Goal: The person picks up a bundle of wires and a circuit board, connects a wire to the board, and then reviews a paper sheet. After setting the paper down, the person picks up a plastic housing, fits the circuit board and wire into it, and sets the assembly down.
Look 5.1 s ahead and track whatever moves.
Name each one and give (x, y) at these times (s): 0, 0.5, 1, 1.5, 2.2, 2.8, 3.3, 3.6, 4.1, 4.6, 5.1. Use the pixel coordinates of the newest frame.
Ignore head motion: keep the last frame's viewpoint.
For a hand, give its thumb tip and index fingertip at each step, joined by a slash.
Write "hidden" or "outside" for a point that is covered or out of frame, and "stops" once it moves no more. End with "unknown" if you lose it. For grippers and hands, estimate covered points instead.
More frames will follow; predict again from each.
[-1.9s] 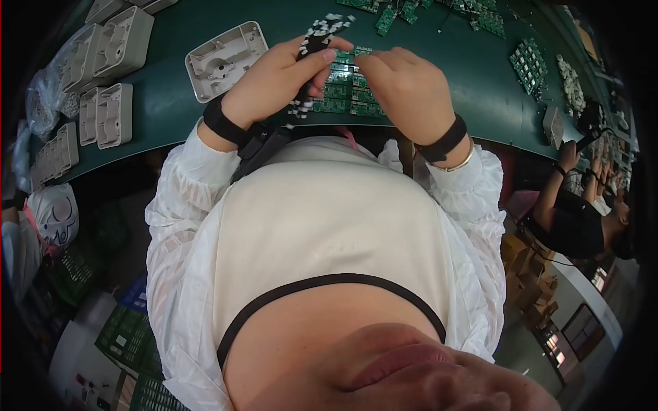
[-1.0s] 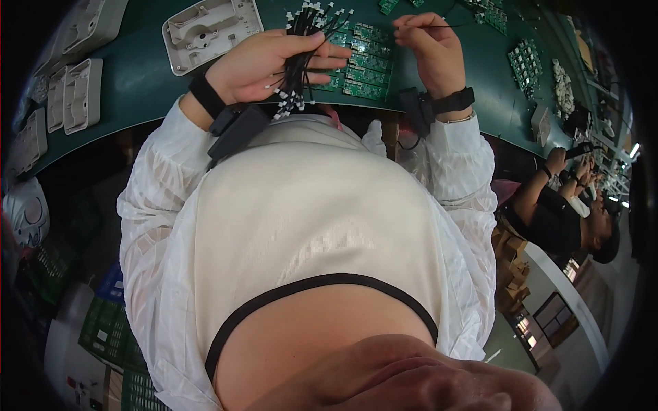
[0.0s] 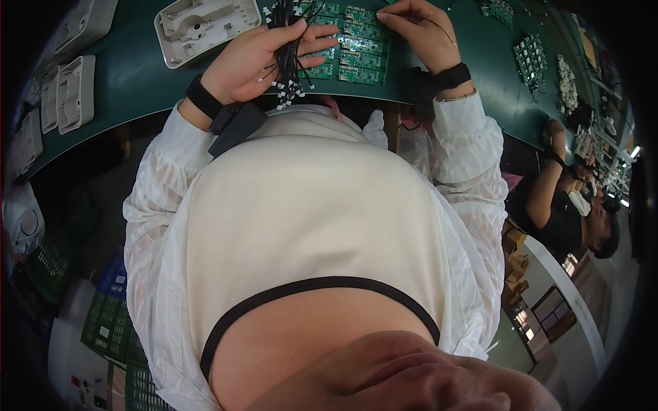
bundle of black wires with white connectors: (287, 48) (287, 46) (290, 51) (294, 51) (301, 31) (298, 32) (286, 45) (293, 47) (287, 52) stops
black wire with white connectors: (428, 20) (408, 14) (382, 5) hidden hidden hidden hidden hidden hidden hidden hidden
black wire with white connectors: hidden hidden hidden hidden (320, 41) (347, 42) (409, 35) (408, 14) (417, 23) (384, 22) (362, 7)
left hand: (300, 19)/(325, 25) (300, 17)/(324, 24) (301, 19)/(324, 24) (311, 24)/(333, 36) outside/(356, 0) outside/(334, 17) (298, 15)/(321, 29) (308, 23)/(325, 33) (300, 29)/(320, 39) (307, 26)/(332, 33) (305, 24)/(330, 23)
right hand: (382, 17)/(385, 16) (370, 9)/(374, 6) (366, 6)/(367, 1) (377, 8)/(384, 3) (335, 67)/(333, 56) (369, 84)/(364, 76) (382, 46)/(377, 40) (386, 28)/(375, 24) (371, 26)/(374, 23) (367, 22)/(369, 14) (364, 22)/(369, 17)

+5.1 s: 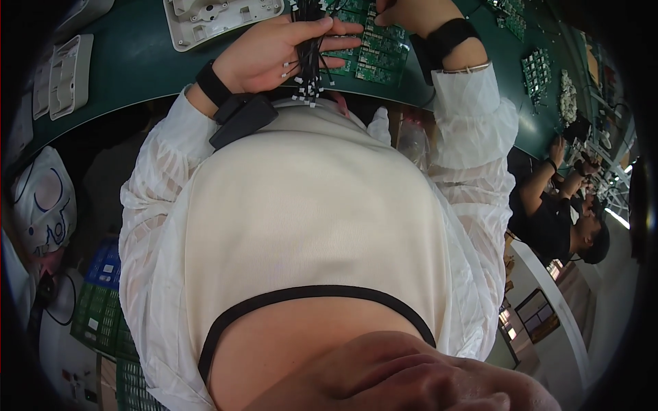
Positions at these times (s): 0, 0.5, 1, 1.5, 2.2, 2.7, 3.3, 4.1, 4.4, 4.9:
bundle of black wires with white connectors: (307, 45) (317, 41) (307, 54) (305, 52) (307, 53) (307, 51) (308, 47) (329, 32) (329, 30) (316, 11)
black wire with white connectors: hidden hidden (372, 19) (459, 51) (409, 43) (382, 15) (380, 19) hidden hidden hidden
left hand: (330, 18)/(352, 20) (346, 3)/(371, 17) (338, 25)/(353, 44) (317, 21)/(335, 42) (323, 24)/(352, 37) (325, 24)/(353, 36) (327, 24)/(355, 37) (354, 6)/(375, 14) (356, 10)/(375, 18) outside/(355, 14)
right hand: (385, 22)/(390, 18) (347, 82)/(355, 72) (393, 45)/(394, 39) (419, 58)/(419, 52) (384, 42)/(384, 35) (383, 34)/(384, 30) (374, 49)/(382, 40) (370, 59)/(365, 45) (353, 63)/(349, 54) (412, 84)/(410, 76)

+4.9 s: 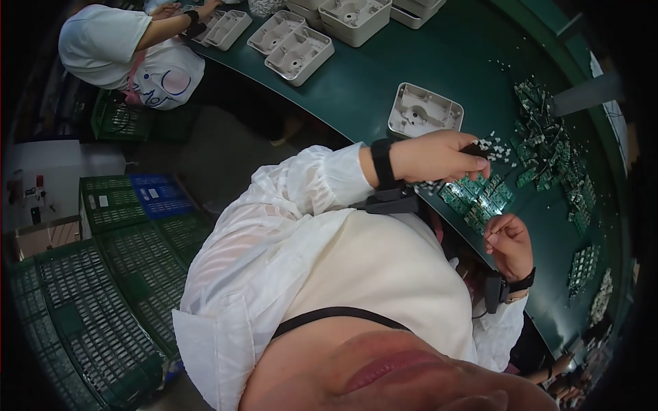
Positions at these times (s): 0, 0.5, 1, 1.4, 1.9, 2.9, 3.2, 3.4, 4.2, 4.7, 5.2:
bundle of black wires with white connectors: (469, 162) (438, 188) (436, 206) (433, 216) (431, 179) (442, 164) (366, 98) (290, 81) (335, 70) (381, 141) (334, 94)
black wire with white connectors: (504, 232) (526, 231) (495, 230) (489, 216) (503, 197) hidden hidden hidden hidden hidden hidden
black wire with white connectors: hidden hidden hidden hidden hidden (474, 179) (517, 210) (528, 221) (522, 190) hidden hidden
white paper sheet with printed grid: hidden hidden hidden hidden hidden outside outside outside outside (411, 61) (425, 120)
left hand: (484, 163)/(485, 175) (447, 206)/(450, 210) (437, 211)/(444, 208) (424, 211)/(429, 208) (445, 197)/(446, 198) (460, 174)/(459, 172) (399, 118)/(395, 126) (314, 77)/(308, 85) (338, 62)/(349, 31) (372, 132)/(406, 114) (350, 100)/(348, 88)
right hand: (491, 236)/(493, 231) (506, 222)/(509, 219) (484, 215)/(486, 209) (483, 215)/(485, 210) (489, 206)/(497, 205) (487, 205)/(483, 190) (520, 221)/(520, 217) (522, 216)/(519, 216) (515, 190)/(514, 177) (465, 118)/(458, 115) (501, 171)/(497, 171)

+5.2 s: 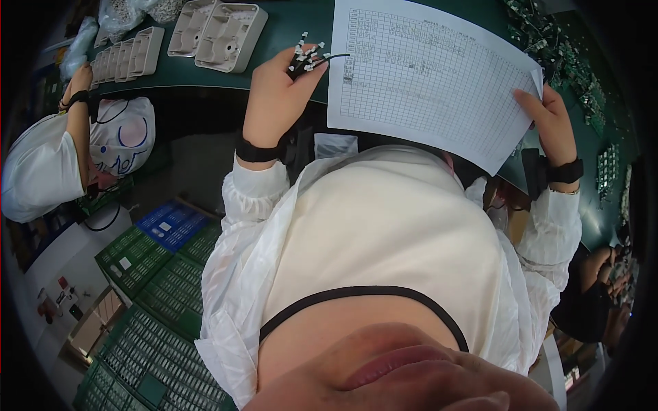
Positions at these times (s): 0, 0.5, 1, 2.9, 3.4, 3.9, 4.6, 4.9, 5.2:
bundle of black wires with white connectors: (300, 67) (305, 67) (313, 66) (322, 105) (322, 111) (320, 110) (322, 107) (318, 108) (317, 103)
white paper sheet with printed grid: (432, 80) (418, 79) (419, 81) (418, 139) (424, 152) (421, 147) (414, 139) (412, 139) (411, 132)
left hand: (322, 66)/(313, 52) (339, 70)/(337, 63) (345, 71)/(341, 69) (355, 107)/(350, 107) (354, 114)/(350, 109) (352, 113)/(347, 112) (352, 109)/(347, 108) (350, 109)/(349, 106) (349, 105)/(349, 100)
right hand: (519, 93)/(513, 92) (510, 87)/(508, 89) (516, 98)/(520, 91) (508, 140)/(504, 129) (507, 142)/(502, 132) (509, 140)/(503, 130) (506, 134)/(500, 124) stops

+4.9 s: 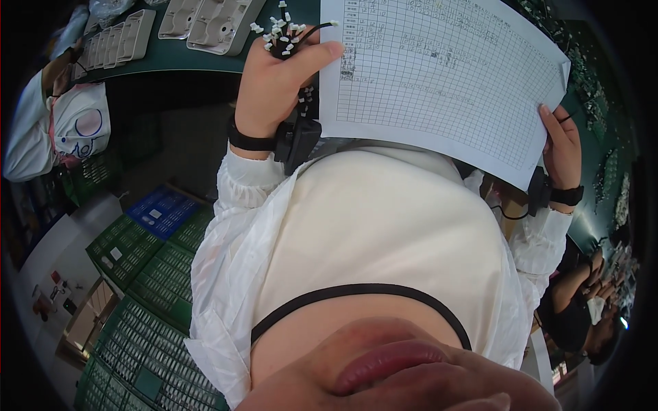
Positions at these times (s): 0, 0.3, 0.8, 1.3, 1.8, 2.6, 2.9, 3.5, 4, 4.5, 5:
bundle of black wires with white connectors: (284, 49) (282, 41) (280, 37) (278, 44) (278, 52) (268, 37) (270, 41) (285, 57) (292, 64) (291, 56) (288, 46)
black wire with white connectors: (568, 117) (569, 114) (571, 106) (570, 110) (568, 117) (579, 111) (580, 116) (573, 127) (567, 131) (566, 125) (570, 115)
white paper sheet with printed grid: (444, 76) (445, 69) (443, 63) (442, 68) (440, 75) (444, 57) (445, 62) (444, 78) (441, 85) (439, 77) (435, 64)
left hand: (334, 48)/(333, 46) (332, 41)/(333, 37) (330, 37)/(323, 40) (328, 43)/(317, 47) (327, 51)/(316, 54) (317, 33)/(305, 38) (315, 37)/(309, 41) (329, 55)/(329, 51) (334, 64)/(329, 64) (334, 54)/(329, 55) (328, 40)/(323, 45)
right hand: (544, 107)/(534, 96) (547, 104)/(535, 93) (546, 96)/(536, 85) (545, 98)/(536, 89) (544, 106)/(534, 95) (555, 98)/(544, 87) (554, 102)/(544, 90) (548, 115)/(539, 103) (543, 118)/(535, 107) (542, 112)/(534, 102) unknown

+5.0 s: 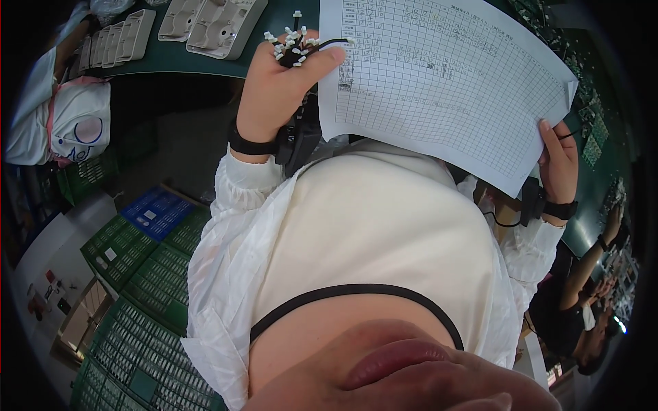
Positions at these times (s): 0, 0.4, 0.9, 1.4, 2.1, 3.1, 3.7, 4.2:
bundle of black wires with white connectors: (293, 58) (298, 41) (261, 7) outside outside outside hidden hidden
black wire with white connectors: (570, 134) (574, 125) (595, 110) hidden hidden hidden hidden hidden
white paper sheet with printed grid: (444, 84) (449, 70) (453, 36) outside outside hidden hidden hidden
left hand: (336, 54)/(329, 57) (342, 36)/(331, 45) outside/(297, 14) outside outside unknown

